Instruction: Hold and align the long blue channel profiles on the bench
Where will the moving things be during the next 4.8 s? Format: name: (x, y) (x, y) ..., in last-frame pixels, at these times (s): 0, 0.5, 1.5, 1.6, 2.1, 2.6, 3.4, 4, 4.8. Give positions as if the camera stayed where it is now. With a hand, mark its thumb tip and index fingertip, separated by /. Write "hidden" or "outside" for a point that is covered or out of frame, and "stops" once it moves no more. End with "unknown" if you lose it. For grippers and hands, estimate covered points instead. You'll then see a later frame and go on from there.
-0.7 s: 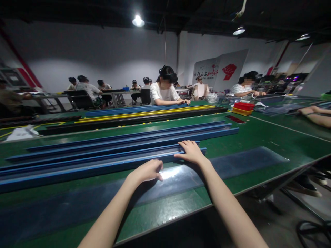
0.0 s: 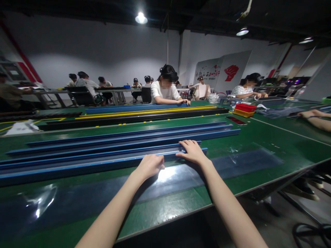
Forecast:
clear plastic film strip: (130, 180) (123, 164) (121, 164) (121, 164) (118, 161) (116, 159) (116, 159) (119, 158) (119, 159)
left hand: (162, 165)/(162, 165) (157, 150)/(158, 151) (158, 153)/(162, 149) (159, 152)/(161, 149) (166, 163)/(165, 147) (163, 159)/(162, 147) (165, 160)/(162, 148) (160, 151)/(157, 150) (161, 151)/(159, 150)
right hand: (176, 154)/(178, 143) (177, 146)/(174, 141) (174, 148)/(173, 143) (174, 148)/(173, 143) (180, 144)/(180, 144) (185, 143)/(185, 144) (185, 143)/(185, 144) (188, 140)/(188, 143) (187, 142)/(188, 147)

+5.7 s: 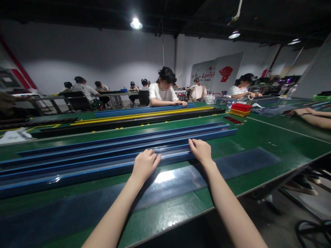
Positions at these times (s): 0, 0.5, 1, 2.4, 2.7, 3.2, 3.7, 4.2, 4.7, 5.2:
long blue channel profile: (115, 167) (115, 168) (114, 168) (114, 168) (114, 168) (114, 167) (115, 168) (118, 168) (123, 167) (123, 166)
clear plastic film strip: (115, 165) (115, 166) (114, 166) (114, 165) (114, 166) (114, 165) (115, 166) (118, 166) (123, 165) (123, 164)
left hand: (160, 155)/(156, 161) (160, 155)/(156, 158) (166, 162)/(166, 157) (167, 164)/(168, 157) (163, 157)/(161, 161) (161, 157)/(159, 160) (164, 162)/(165, 157) stops
right hand: (190, 140)/(192, 147) (187, 143)/(190, 148) (183, 145)/(184, 150) (182, 146)/(183, 150) (189, 142)/(190, 147) (188, 143)/(190, 148) (191, 141)/(189, 142) (206, 139)/(203, 145) (204, 142)/(201, 149) (202, 143)/(204, 148)

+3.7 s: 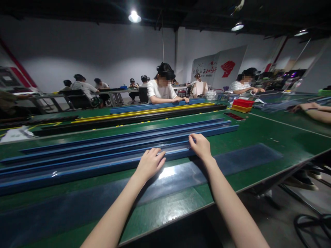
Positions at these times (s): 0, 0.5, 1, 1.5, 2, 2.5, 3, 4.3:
long blue channel profile: (115, 165) (118, 164) (123, 164) (123, 162) (126, 163) (125, 162) (122, 163) (121, 163)
clear plastic film strip: (115, 163) (118, 162) (123, 162) (123, 160) (126, 161) (125, 160) (122, 160) (121, 161)
left hand: (164, 159)/(165, 154) (163, 158)/(165, 153) (164, 158)/(165, 154) (164, 156)/(166, 155) (173, 156)/(173, 154) (182, 159)/(183, 151) (182, 160)/(184, 151) (178, 156)/(175, 155)
right hand: (191, 137)/(189, 139) (206, 135)/(203, 142) (204, 138)/(201, 145) (202, 139)/(204, 145) (200, 136)/(204, 146) (203, 135)/(204, 147) (198, 142)/(201, 147) (198, 141)/(201, 145)

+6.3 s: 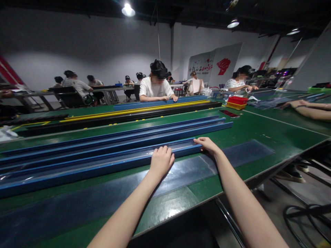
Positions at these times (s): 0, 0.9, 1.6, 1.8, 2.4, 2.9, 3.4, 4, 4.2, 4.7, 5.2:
right hand: (192, 140)/(196, 144) (192, 141)/(197, 145) (193, 143)/(197, 146) (193, 143)/(197, 146) (193, 143)/(197, 146) (193, 143)/(197, 146) (192, 143)/(198, 146) (192, 143)/(197, 146) (192, 143)/(197, 146) (196, 145)/(196, 146) (196, 146)/(196, 146)

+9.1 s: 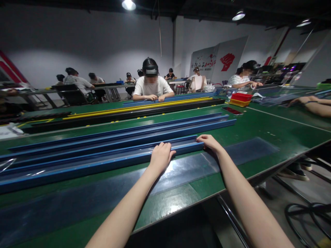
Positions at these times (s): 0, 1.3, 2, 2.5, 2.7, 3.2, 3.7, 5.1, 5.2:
long blue channel profile: (114, 161) (114, 160) (115, 161) (115, 162) (115, 162) (120, 161) (121, 158) stops
clear plastic film strip: (114, 158) (114, 158) (115, 159) (115, 160) (114, 160) (120, 159) (121, 156) stops
left hand: (174, 151)/(169, 151) (174, 152)/(170, 150) (163, 155)/(161, 153) (163, 156)/(161, 154) (163, 156)/(161, 154) (164, 156)/(162, 154) (165, 156)/(163, 154) (160, 155)/(159, 153) (162, 155)/(160, 153)
right hand: (197, 139)/(197, 142) (192, 137)/(194, 143) (175, 152)/(181, 150) (174, 150)/(180, 151) (174, 150)/(180, 151) (184, 147)/(188, 149) (178, 150)/(181, 149) (178, 147)/(180, 149) (179, 147)/(181, 149)

